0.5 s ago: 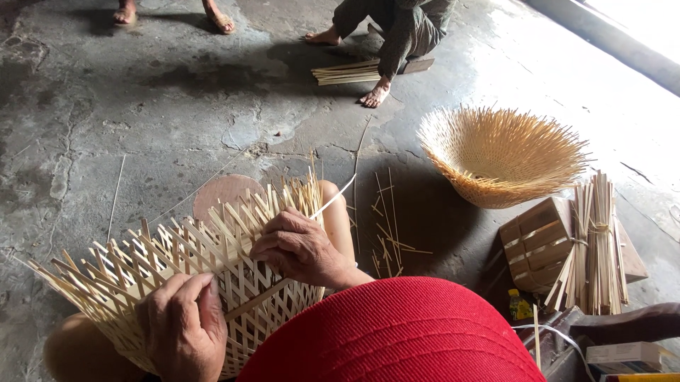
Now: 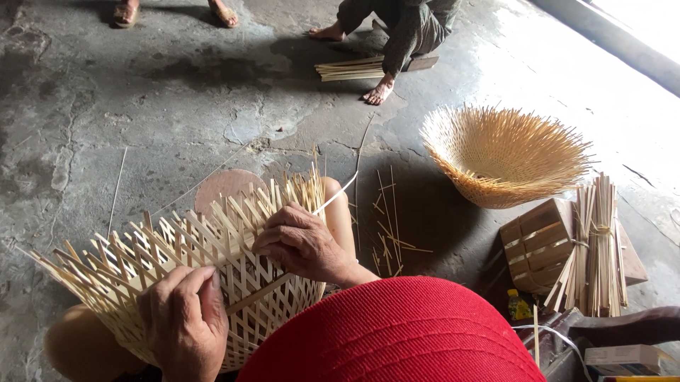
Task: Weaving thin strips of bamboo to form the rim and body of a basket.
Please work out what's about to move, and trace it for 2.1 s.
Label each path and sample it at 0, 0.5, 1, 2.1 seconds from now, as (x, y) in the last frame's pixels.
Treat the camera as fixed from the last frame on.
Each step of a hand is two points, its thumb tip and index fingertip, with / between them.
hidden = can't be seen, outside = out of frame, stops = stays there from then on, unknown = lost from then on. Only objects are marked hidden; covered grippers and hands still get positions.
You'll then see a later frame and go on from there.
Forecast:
long thin bamboo strip: (312, 215) (303, 226) stops
right hand: (261, 255)/(259, 246) (353, 174)/(361, 160) (290, 249)/(292, 244) (282, 265)/(281, 257)

